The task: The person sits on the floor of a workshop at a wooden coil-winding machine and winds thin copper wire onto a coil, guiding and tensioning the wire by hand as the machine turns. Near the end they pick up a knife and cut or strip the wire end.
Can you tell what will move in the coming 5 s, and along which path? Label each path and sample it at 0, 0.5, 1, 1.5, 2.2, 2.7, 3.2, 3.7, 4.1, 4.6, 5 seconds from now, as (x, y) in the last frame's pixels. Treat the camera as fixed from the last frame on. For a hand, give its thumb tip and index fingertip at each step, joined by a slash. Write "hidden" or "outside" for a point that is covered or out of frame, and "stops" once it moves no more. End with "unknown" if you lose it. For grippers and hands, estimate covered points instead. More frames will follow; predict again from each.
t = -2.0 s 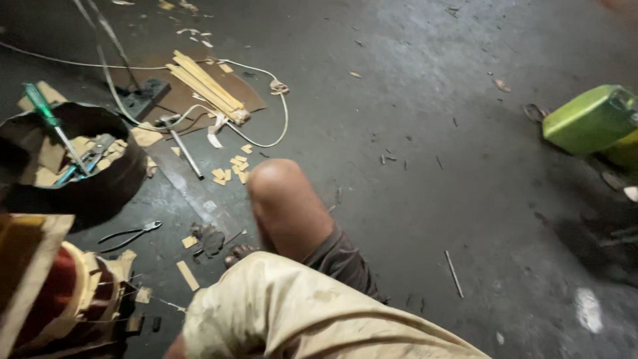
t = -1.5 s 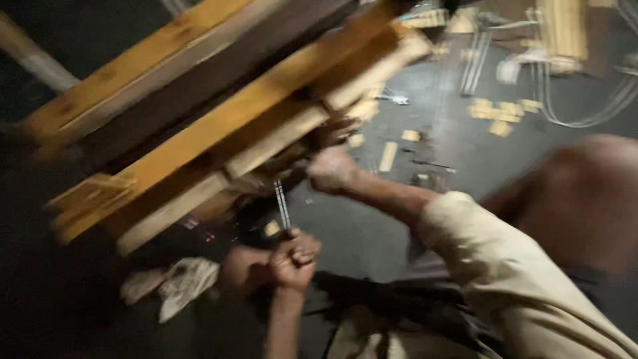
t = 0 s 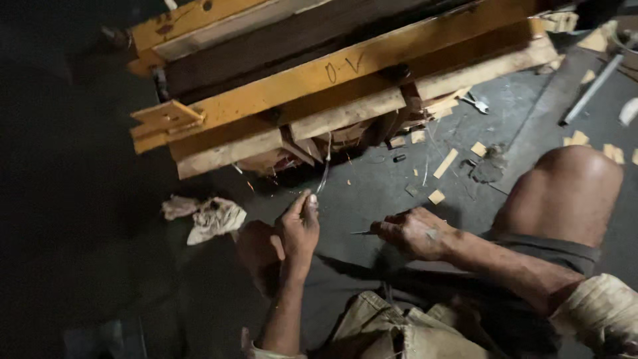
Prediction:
small thin-bladed knife: (365, 232) (368, 204) (337, 179) (337, 193) (351, 160) (360, 136) (353, 168) (345, 204) (346, 177) (349, 150) (341, 172)
wire lead with knotted white tie: (324, 175) (310, 183) (320, 182) (324, 177) (340, 166) (337, 170) (327, 166) (317, 148) (331, 166) (328, 166) (326, 172)
left hand: (309, 200)/(305, 192) (301, 224)/(297, 210) (317, 218)/(327, 219) (320, 217)/(328, 217) (341, 220)/(337, 225) (331, 216)/(338, 217) (327, 216)/(333, 215) (275, 183)/(269, 170) (327, 204)/(337, 204) (322, 205)/(329, 203) (323, 203)/(328, 207)
right hand: (393, 240)/(373, 227) (403, 199)/(393, 221) (373, 192)/(351, 174) (368, 171)/(349, 149) (374, 198)/(370, 178) (386, 167)/(365, 145) (366, 184)/(343, 166) (367, 209)/(354, 197) (368, 190)/(351, 170) (370, 175)/(346, 159) (372, 170)/(368, 156)

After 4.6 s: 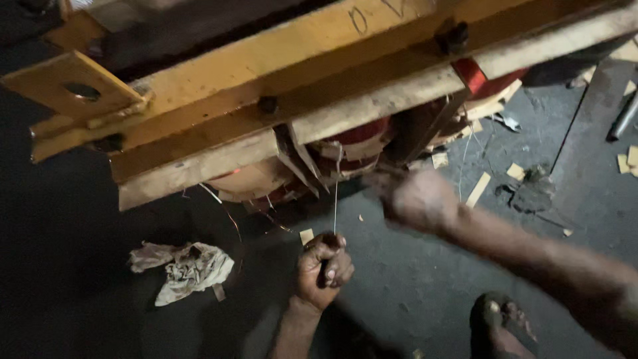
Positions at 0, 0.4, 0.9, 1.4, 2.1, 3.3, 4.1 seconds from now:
small thin-bladed knife: (361, 177) (352, 205) (340, 239) (349, 236) hidden (355, 229) (348, 241)
wire lead with knotted white tie: (336, 197) (333, 205) (333, 199) (326, 199) (337, 191) (312, 193) (339, 200)
left hand: (330, 247)/(339, 245) (331, 245)/(337, 250) (332, 254)/(339, 254) (313, 253)/(318, 245) (331, 246)/(341, 244) (295, 234)/(292, 223) (329, 251)/(341, 247)
right hand: (389, 207)/(357, 188) (393, 200)/(386, 182) (367, 226)/(350, 206) (391, 251)/(362, 230) (391, 210)/(365, 190) (388, 237)/(367, 218) (381, 226)/(365, 209)

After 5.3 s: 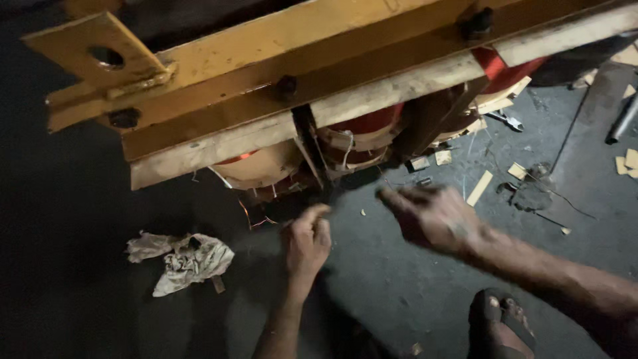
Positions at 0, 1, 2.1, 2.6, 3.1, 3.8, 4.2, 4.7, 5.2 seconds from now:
small thin-bladed knife: hidden hidden (432, 303) (388, 285) hidden hidden hidden hidden (387, 211)
wire lead with knotted white tie: (341, 175) (342, 193) (327, 181) (345, 183) stops
thin copper wire lead: hidden hidden hidden (360, 176) (364, 192) (372, 193) (369, 194) (362, 188) (347, 187)
left hand: (320, 215)/(327, 206) (332, 244)/(339, 244) (280, 233)/(308, 239) (364, 193)/(377, 192) (360, 227)/(374, 223) (368, 221)/(372, 229) (367, 235)/(377, 230) (365, 235)/(371, 234) (341, 223)/(333, 213)
right hand: (408, 214)/(382, 195) (376, 212)/(359, 193) (472, 312)/(442, 302) (422, 285)/(396, 272) (430, 201)/(399, 182) (426, 215)/(404, 194) (414, 193)/(402, 177) (410, 191)/(390, 171) (432, 218)/(398, 199)

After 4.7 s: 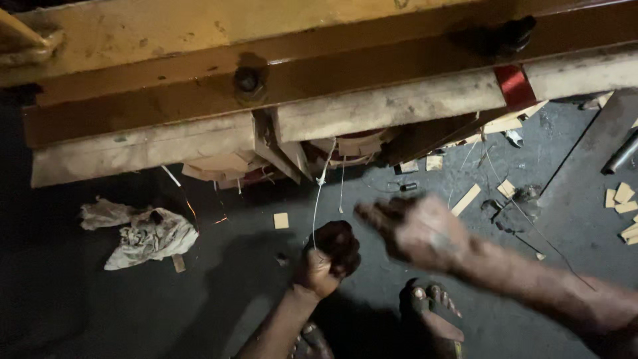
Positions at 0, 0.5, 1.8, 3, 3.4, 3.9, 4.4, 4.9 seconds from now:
small thin-bladed knife: hidden (364, 218) hidden (343, 207) (347, 219) (336, 212) hidden hidden
thin copper wire lead: (342, 187) (324, 187) (341, 195) (333, 190) (315, 193) (329, 189) (332, 189) (334, 189)
left hand: (338, 235)/(345, 234) (314, 222)/(307, 210) (328, 225)/(337, 231) (331, 238)/(340, 238) (317, 231)/(319, 222) (318, 228)/(327, 225) (320, 227)/(335, 223) (329, 232)/(338, 229)
right hand: (393, 194)/(376, 169) (410, 233)/(378, 207) (430, 260)/(394, 234) (373, 217)/(347, 201) (391, 230)/(366, 209) (380, 204)/(347, 181) (391, 215)/(382, 192) (379, 209)/(361, 192)

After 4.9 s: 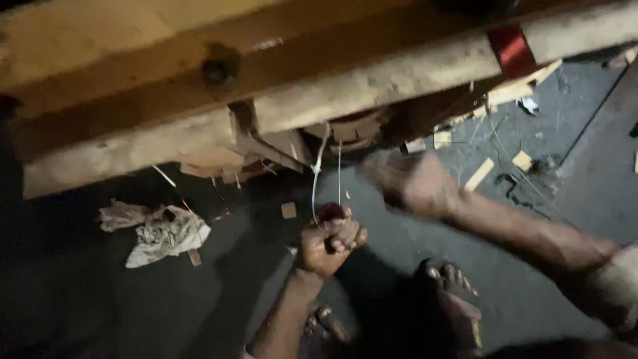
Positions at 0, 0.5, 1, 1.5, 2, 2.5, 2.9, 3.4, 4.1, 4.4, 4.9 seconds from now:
small thin-bladed knife: hidden hidden (359, 164) (341, 202) (348, 201) (357, 200) (365, 199) hidden hidden hidden hidden
thin copper wire lead: (339, 176) (336, 177) (341, 166) (335, 175) (338, 181) (331, 180) (318, 171) (333, 180) (340, 174) (340, 185) (330, 175)
left hand: (336, 220)/(346, 216) (342, 224)/(348, 222) (325, 204)/(335, 189) (332, 217)/(340, 211) (332, 222)/(344, 218) (335, 222)/(341, 220) (312, 208)/(310, 188) (328, 218)/(337, 214) (332, 225)/(331, 231) (339, 223)/(343, 223) (331, 221)/(334, 214)
right hand: (387, 193)/(367, 177) (398, 200)/(372, 175) (405, 190)/(377, 165) (394, 206)/(367, 176) (395, 170)/(381, 162) (400, 213)/(388, 204) (401, 205)/(377, 181) (394, 189)/(372, 167) (389, 199)/(366, 178) (392, 191)/(376, 168) (405, 221)/(371, 199)

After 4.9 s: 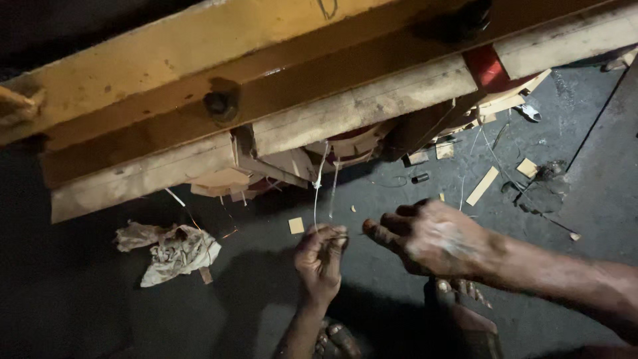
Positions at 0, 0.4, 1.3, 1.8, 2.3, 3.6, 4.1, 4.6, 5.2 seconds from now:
small thin-bladed knife: hidden (372, 219) (374, 200) (376, 189) (358, 172) (394, 253) (417, 242) (396, 163) (400, 198)
thin copper wire lead: hidden hidden hidden hidden hidden (331, 244) (355, 237) (372, 224) (386, 218)
left hand: (337, 235)/(340, 227) (317, 219)/(320, 201) (343, 238)/(348, 235) (347, 232)/(327, 206) (339, 230)/(345, 221) (355, 199)/(362, 180) (383, 195)/(394, 187) (391, 220)/(409, 209) (386, 207)/(411, 205)
right hand: (411, 233)/(376, 211) (421, 217)/(378, 200) (385, 204)/(370, 191) (407, 210)/(389, 181) (400, 191)/(372, 174) (418, 271)/(404, 256) (446, 256)/(425, 230) (467, 158)/(428, 151) (492, 206)/(445, 198)

